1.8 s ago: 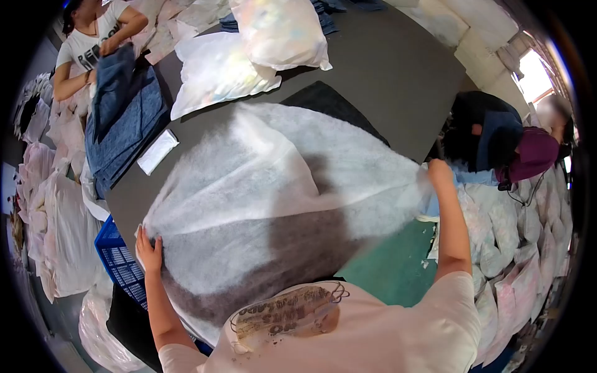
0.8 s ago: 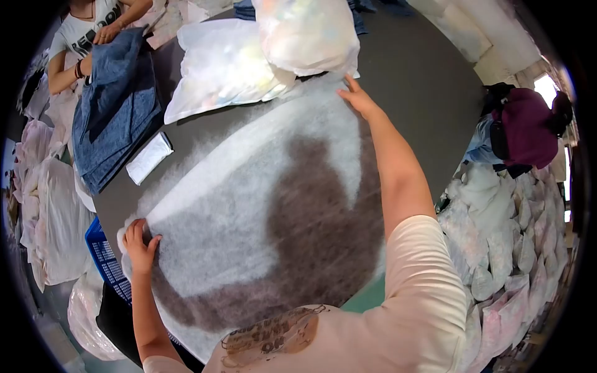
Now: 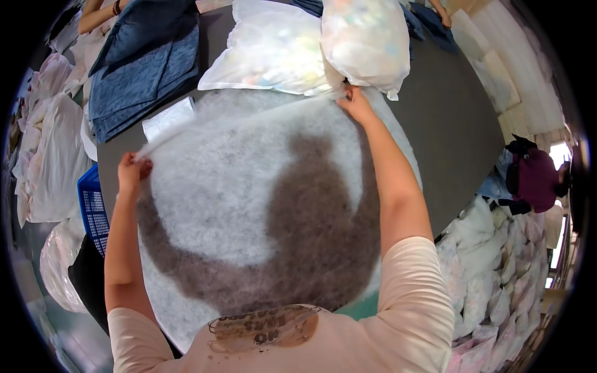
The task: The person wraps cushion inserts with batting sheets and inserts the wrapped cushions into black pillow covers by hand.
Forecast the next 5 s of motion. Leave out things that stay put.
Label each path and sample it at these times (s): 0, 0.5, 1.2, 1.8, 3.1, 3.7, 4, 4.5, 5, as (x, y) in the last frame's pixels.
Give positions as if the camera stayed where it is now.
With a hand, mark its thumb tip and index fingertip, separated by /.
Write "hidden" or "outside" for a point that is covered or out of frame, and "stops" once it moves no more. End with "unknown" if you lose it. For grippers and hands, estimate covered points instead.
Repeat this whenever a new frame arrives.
white batting sheet: (266, 200) (266, 206) (275, 221) (283, 216) (274, 230) stops
left hand: (144, 160)/(140, 156) (164, 207)/(161, 187) (131, 213)/(122, 207) (183, 294)/(167, 274) (182, 313)/(171, 301) (211, 360)/(212, 349) unknown
right hand: (341, 99)/(346, 96) (358, 126)/(347, 114) (381, 146)/(386, 129) (414, 249)/(422, 246) (348, 311)/(346, 311) (329, 355)/(329, 353) (320, 354)/(320, 351) (392, 281)/(392, 281) (398, 230)/(395, 236)

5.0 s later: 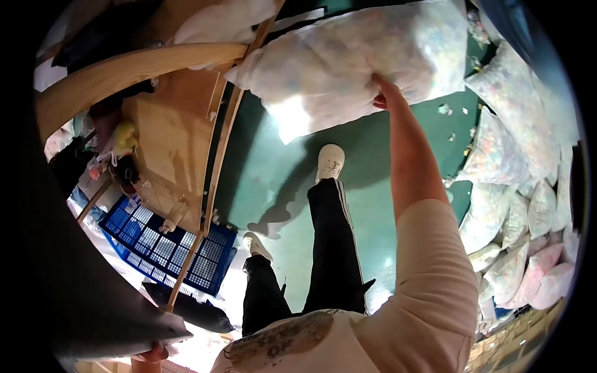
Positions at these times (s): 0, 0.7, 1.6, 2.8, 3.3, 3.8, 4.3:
white cushion insert with multicolored foam filling: (350, 70) (328, 252) outside (129, 331) (132, 278) (133, 259) (133, 259)
left hand: (156, 335)/(89, 310) (153, 362)/(91, 337) outside outside/(169, 368) (157, 348)/(152, 343) (131, 343)/(119, 342) (118, 325)/(104, 320)
right hand: (372, 78)/(377, 90) (317, 260)/(327, 263) outside outside (115, 359)/(113, 360) (124, 355)/(111, 350) (111, 319)/(99, 312)

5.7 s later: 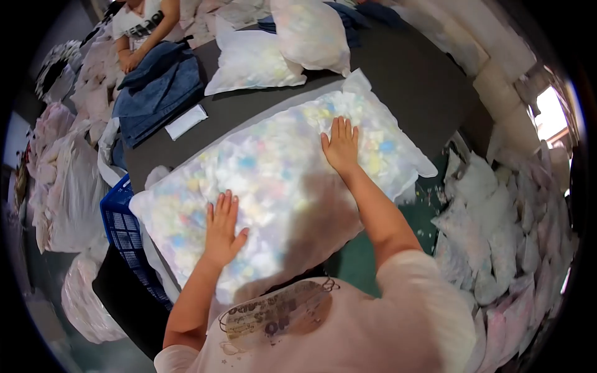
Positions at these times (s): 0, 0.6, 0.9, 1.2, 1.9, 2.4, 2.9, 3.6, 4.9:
white cushion insert with multicolored foam filling: (280, 182) (280, 182) (280, 182) (280, 182) (255, 197) (235, 210) (230, 222) (226, 228) (275, 193)
left hand: (241, 230)/(232, 198) (287, 164)/(288, 142) (287, 163)/(287, 141) (245, 179)/(237, 155) (174, 265)/(156, 255) (171, 300)/(176, 298) (185, 297)/(171, 287) (187, 297)/(190, 294) (142, 210)/(134, 193)
right hand: (325, 135)/(339, 119) (367, 115)/(377, 99) (356, 100)/(362, 85) (277, 150)/(274, 129) (233, 156)/(231, 137) (199, 172)/(220, 169) (128, 237)/(126, 228) (141, 215)/(145, 202) (349, 106)/(354, 107)

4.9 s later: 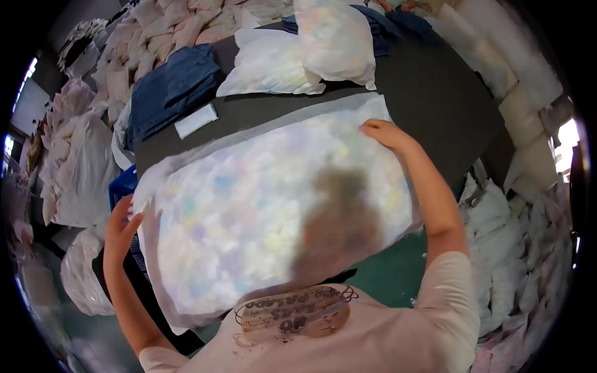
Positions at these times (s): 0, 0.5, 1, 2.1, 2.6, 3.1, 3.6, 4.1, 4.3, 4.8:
white batting sheet: (261, 129) (261, 132) (246, 127) (254, 169) (254, 169) (218, 189) (235, 174) (256, 153) (288, 87) (322, 146)
white cushion insert with multicolored foam filling: (275, 210) (277, 206) (277, 206) (266, 220) (275, 209) (262, 235) (270, 228) (274, 206) (305, 190) (321, 164)
left hand: (138, 217)/(132, 199) (168, 175)/(154, 168) (106, 205)/(102, 186) (159, 273)/(160, 264) (171, 267)/(177, 260) (154, 279)/(165, 276) (156, 283)/(159, 277) (188, 262)/(171, 281) (422, 151)/(414, 144) (446, 199)/(447, 191)
right hand: (364, 128)/(370, 128) (343, 100)/(347, 101) (366, 101)/(367, 99) (246, 232)/(242, 210) (238, 273)/(247, 237) (248, 264)/(244, 231) (291, 266)/(259, 231) (313, 209)/(296, 193) (407, 206)/(388, 183) (406, 81)/(428, 63)

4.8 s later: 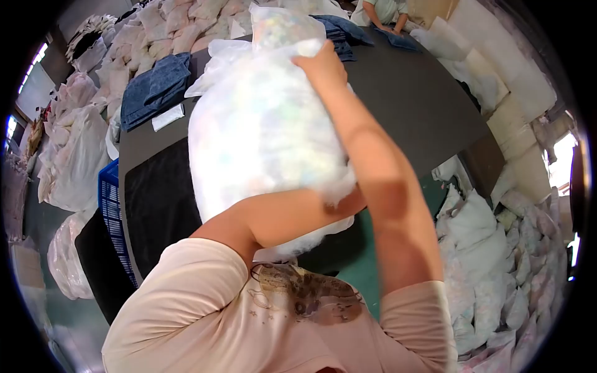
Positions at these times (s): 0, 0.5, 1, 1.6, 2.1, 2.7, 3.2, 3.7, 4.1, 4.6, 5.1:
white batting sheet: (266, 140) (281, 179) (268, 149) (268, 134) (259, 163) (320, 327) (219, 342) (118, 269) (110, 300) (110, 285) (144, 279)
white cushion insert with multicolored foam filling: (271, 159) (296, 196) (298, 182) (293, 166) (307, 160) (380, 314) (331, 331) (279, 243) (363, 221) (319, 199) (353, 213)
black pillow cover: (163, 205) (163, 205) (163, 205) (163, 205) (163, 205) (201, 194) (183, 206) (137, 226) (91, 217) (114, 201) (150, 206)
left hand: (367, 180)/(369, 171) (260, 121)/(271, 98) (266, 95)/(270, 87) (279, 95)/(282, 86) (198, 145)/(196, 124) (212, 271)/(214, 259) (186, 229)/(184, 228) (120, 171)/(122, 177) (91, 261)/(100, 260) (129, 237)/(135, 241) (145, 269)/(144, 263)
right hand: (296, 62)/(331, 45) (310, 65)/(310, 69) (265, 78)/(265, 90) (254, 79)/(259, 88) (267, 96)/(282, 89) (402, 336)/(419, 332) (277, 353)/(319, 353) (121, 191)/(139, 180) (139, 195)/(146, 185) (159, 242)/(151, 228) (193, 218)/(191, 207)

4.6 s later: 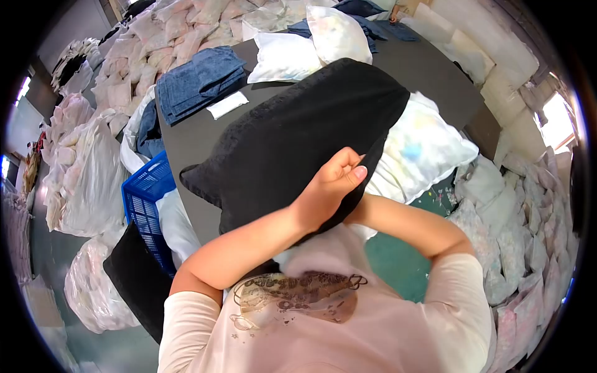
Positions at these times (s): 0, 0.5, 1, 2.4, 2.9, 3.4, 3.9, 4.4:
white batting sheet: (326, 252) (356, 231) (397, 182) (410, 185) (385, 208) (349, 237) (302, 270) (279, 281)
white cushion insert with multicolored foam filling: (415, 154) (430, 162) (420, 150) (422, 162) hidden hidden hidden hidden
black pillow cover: (298, 149) (313, 163) (325, 152) (358, 133) (396, 135) (359, 128) (282, 184) (268, 206)
left hand: (366, 171)/(361, 179) (346, 221)/(338, 217) (360, 215)/(356, 214) (407, 156)/(402, 153) (458, 189)/(455, 186) (317, 206)/(283, 188) (290, 234)/(270, 209) (249, 267)/(259, 270)
right hand: (321, 203)/(311, 189) (341, 176)/(336, 166) (374, 134)/(374, 132) (436, 156)/(426, 147) (420, 160)/(423, 145) (409, 141)/(410, 130) (392, 188)/(385, 184) (284, 251)/(268, 261)

